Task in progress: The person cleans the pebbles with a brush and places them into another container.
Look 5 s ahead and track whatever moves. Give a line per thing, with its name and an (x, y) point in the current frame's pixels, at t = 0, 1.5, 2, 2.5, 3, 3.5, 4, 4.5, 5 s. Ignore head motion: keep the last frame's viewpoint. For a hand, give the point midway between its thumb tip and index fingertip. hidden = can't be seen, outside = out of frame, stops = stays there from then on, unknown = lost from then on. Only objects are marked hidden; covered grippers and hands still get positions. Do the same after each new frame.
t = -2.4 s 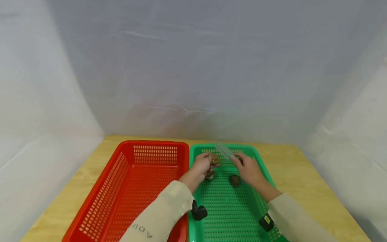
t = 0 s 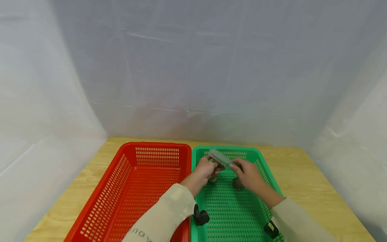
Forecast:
right hand: (224, 161) (225, 162) (225, 160) (221, 166) (224, 169) (227, 164) (221, 169) (224, 170) (228, 166)

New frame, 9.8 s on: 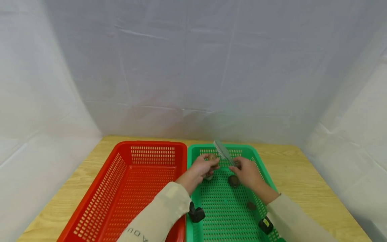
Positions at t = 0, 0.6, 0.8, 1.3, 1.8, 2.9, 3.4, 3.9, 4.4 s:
gray-green scrub brush: (226, 154) (221, 151) (219, 153) (220, 155) (226, 154) (221, 156) (225, 152) (217, 154) (218, 155)

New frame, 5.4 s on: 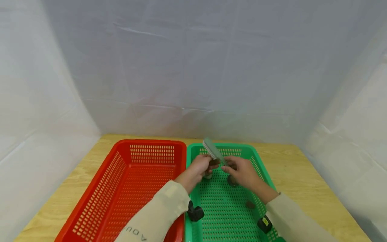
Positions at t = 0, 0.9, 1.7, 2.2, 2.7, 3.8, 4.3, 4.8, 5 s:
gray-green scrub brush: (216, 153) (217, 155) (219, 152) (222, 149) (216, 153) (219, 150) (215, 154) (221, 153) (223, 150)

